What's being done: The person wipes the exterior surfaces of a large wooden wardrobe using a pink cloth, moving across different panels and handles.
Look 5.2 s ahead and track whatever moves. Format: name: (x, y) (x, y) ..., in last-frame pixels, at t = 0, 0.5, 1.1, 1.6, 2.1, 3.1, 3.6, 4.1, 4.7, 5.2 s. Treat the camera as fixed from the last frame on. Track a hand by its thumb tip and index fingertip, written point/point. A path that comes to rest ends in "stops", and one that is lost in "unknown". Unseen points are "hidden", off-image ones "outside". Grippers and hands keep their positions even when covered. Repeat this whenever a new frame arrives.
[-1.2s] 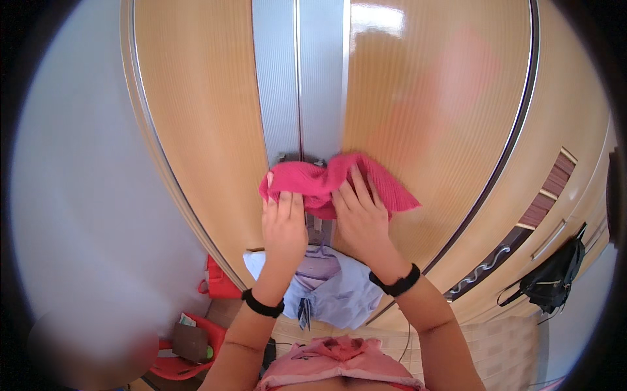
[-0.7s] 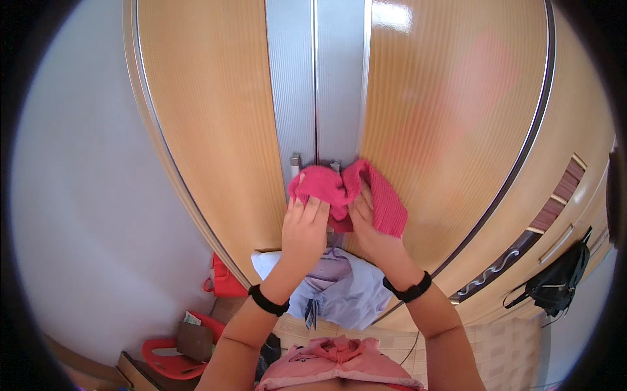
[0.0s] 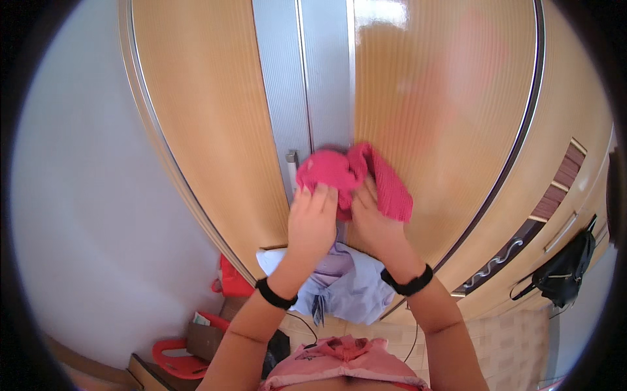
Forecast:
pink ribbed cloth: (351, 178) (317, 188) (323, 182) (335, 203) (319, 27) (349, 17) outside outside (170, 29) outside
left hand: (329, 212)/(331, 191) (302, 209)/(301, 190) (305, 210)/(306, 194) (314, 227)/(318, 206) (296, 52)/(299, 26) (299, 38)/(313, 13) outside outside (157, 72)/(145, 63) outside
right hand: (353, 200)/(351, 181) (318, 214)/(313, 196) (323, 207)/(323, 189) (334, 228)/(332, 208) (338, 53)/(327, 22) (381, 46)/(375, 21) outside outside (187, 60)/(169, 51) outside

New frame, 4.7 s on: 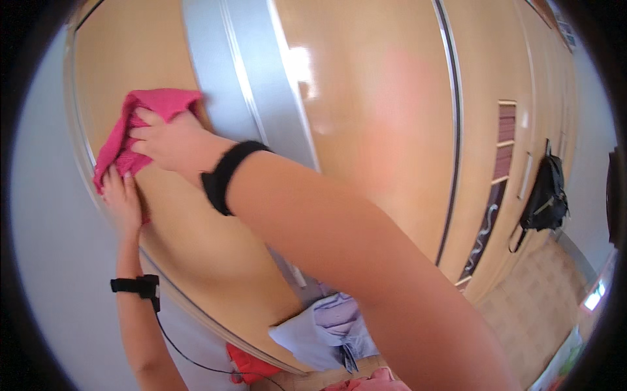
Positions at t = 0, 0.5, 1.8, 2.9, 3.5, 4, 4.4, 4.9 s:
pink ribbed cloth: (131, 125) (195, 46) (514, 95) (502, 172) (495, 210) (493, 239) (539, 275) hidden
left hand: (126, 173)/(111, 163) (185, 69)/(185, 42) (457, 78)/(450, 54) (485, 192)/(489, 182) (491, 216)/(492, 210) (491, 247)/(493, 244) (534, 272)/(535, 272) unknown
right hand: (158, 156)/(138, 148) (261, 34)/(258, 21) (477, 89)/(475, 73) (516, 186)/(515, 176) (501, 232)/(499, 220) (503, 258)/(501, 255) (538, 294)/(538, 286) unknown

